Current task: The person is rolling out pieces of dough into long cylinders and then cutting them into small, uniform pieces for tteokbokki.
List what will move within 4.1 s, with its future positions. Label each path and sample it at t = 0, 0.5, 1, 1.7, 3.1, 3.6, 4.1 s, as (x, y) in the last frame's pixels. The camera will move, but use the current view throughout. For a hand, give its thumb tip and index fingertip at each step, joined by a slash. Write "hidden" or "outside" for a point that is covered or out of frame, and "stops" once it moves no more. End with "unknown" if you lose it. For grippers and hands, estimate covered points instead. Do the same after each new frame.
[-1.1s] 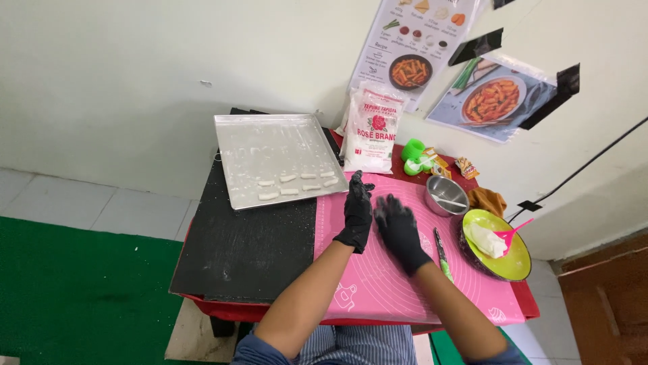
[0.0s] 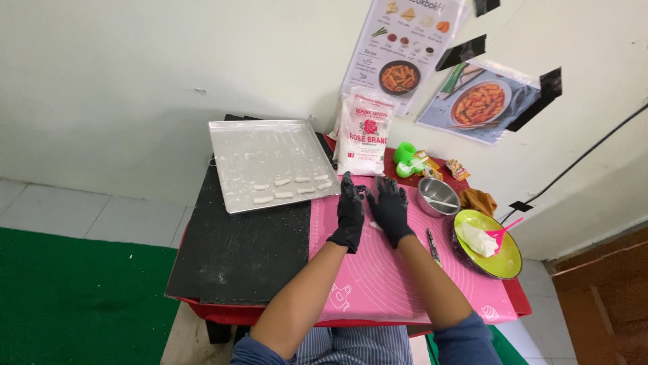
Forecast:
white dough roll: (381, 226) (386, 243) (394, 267) (379, 234) (375, 240) (376, 248) (385, 277)
right hand: (367, 194)/(375, 177) (365, 220)/(367, 203) (403, 256)/(398, 234) (366, 195)/(380, 181) (360, 209)/(372, 189) (362, 221)/(370, 200) (373, 277)/(382, 246)

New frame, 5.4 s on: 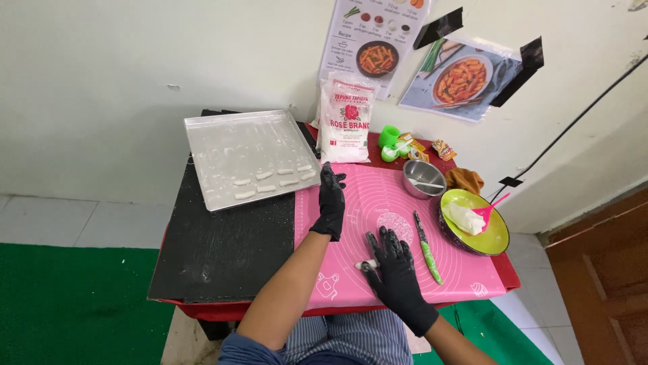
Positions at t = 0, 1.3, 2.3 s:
right hand: (362, 265)/(368, 235) (347, 247)/(351, 221) (335, 202)/(341, 175)

